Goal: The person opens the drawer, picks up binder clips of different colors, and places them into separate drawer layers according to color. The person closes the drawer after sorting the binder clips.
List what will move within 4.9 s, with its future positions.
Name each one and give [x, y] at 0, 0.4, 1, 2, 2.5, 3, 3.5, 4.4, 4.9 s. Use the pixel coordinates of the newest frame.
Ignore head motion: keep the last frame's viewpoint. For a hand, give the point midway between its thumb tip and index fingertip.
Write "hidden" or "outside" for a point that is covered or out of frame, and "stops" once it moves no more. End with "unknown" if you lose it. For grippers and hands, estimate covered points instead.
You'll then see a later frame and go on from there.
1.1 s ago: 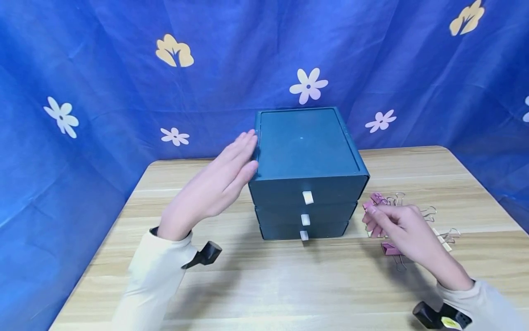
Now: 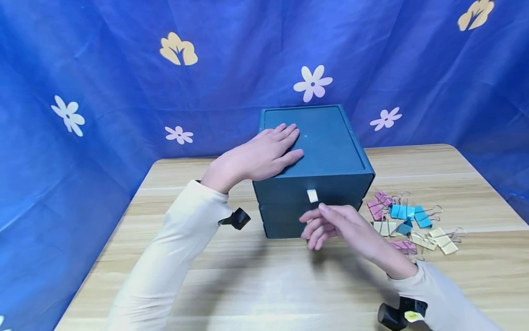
teal drawer with white pull tab: [313, 189] [313, 190] [315, 197] [315, 208] [315, 210] [316, 215] [317, 221] [318, 229] [318, 229]
right hand: [297, 214] [289, 204] [296, 221] [293, 237] [294, 242] [295, 248] [296, 260] [296, 280] [309, 295]

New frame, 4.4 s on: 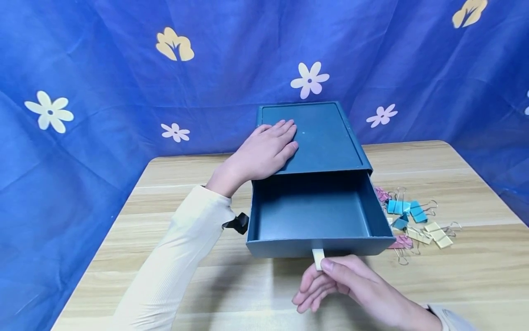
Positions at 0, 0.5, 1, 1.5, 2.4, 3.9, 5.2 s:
pink binder clip: [401, 242] [401, 242] [401, 242] [401, 242] [402, 242] [408, 244] [391, 212]
right hand: [298, 277] [310, 292] [364, 266] [389, 255] [393, 247] [398, 235] [398, 207]

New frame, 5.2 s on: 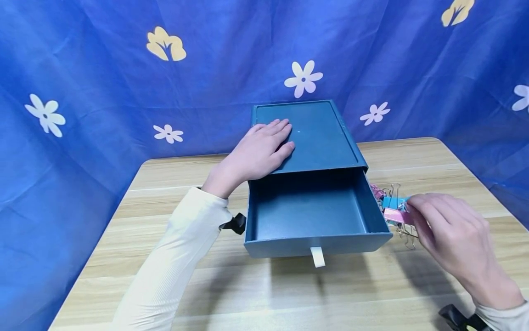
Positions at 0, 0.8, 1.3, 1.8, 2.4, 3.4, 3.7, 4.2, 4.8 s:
pink binder clip: [398, 216] [398, 197] [387, 187] [363, 187] [300, 216] [278, 220] [277, 220] [280, 225] [280, 225]
right hand: [398, 207] [401, 183] [387, 171] [363, 170] [293, 206] [264, 209] [265, 216] [268, 211] [356, 173]

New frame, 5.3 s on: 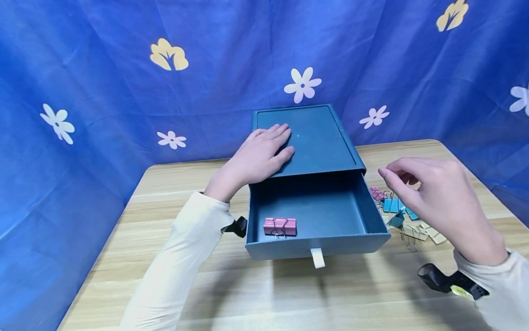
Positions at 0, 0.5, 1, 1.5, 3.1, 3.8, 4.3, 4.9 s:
pink binder clip: [377, 194] [377, 194] [377, 194] hidden [369, 175] [371, 167] [373, 166] [378, 169]
right hand: [371, 175] [368, 177] [367, 177] [360, 184] [366, 166] [372, 161] [375, 159] [378, 160]

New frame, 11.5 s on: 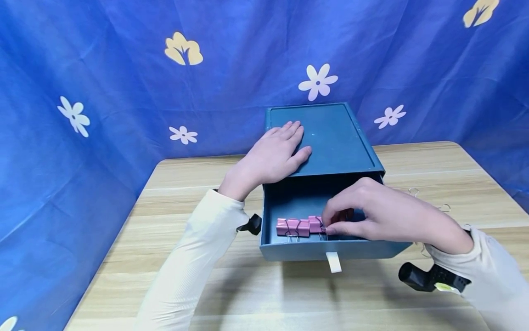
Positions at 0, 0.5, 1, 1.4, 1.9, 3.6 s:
right hand: [311, 234] [314, 243] [311, 240] [314, 243] [320, 234] [375, 180]

